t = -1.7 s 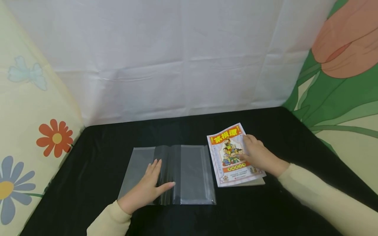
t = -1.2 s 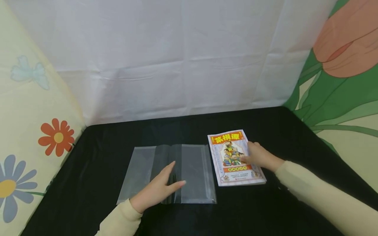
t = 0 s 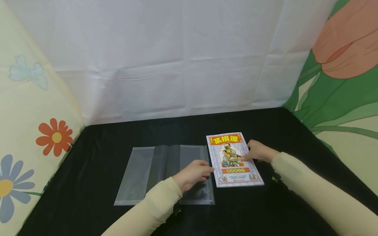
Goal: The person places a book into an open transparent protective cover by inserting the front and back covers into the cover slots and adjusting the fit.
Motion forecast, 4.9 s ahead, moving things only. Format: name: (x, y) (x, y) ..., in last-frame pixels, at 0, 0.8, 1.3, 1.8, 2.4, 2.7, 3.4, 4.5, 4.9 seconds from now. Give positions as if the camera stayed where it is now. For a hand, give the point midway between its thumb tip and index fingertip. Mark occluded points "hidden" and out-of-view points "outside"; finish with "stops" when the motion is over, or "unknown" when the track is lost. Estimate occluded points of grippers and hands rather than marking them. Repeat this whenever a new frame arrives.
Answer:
colorful paperback book: (234, 159) (234, 159) (234, 158) (235, 158) (234, 158) (234, 159) (231, 160) (223, 164) (224, 164)
left hand: (220, 167) (225, 163) (230, 166) (230, 166) (226, 165) (224, 166) (219, 169) (211, 174) (211, 175)

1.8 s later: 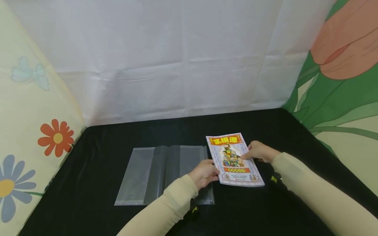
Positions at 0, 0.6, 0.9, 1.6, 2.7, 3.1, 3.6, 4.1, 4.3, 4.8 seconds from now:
colorful paperback book: (234, 159) (233, 159) (233, 160) (230, 161) (223, 165) stops
left hand: (229, 167) (226, 166) (223, 167) (219, 170) (211, 175) stops
right hand: (253, 155) (252, 153) (252, 153) (251, 151) (243, 155) stops

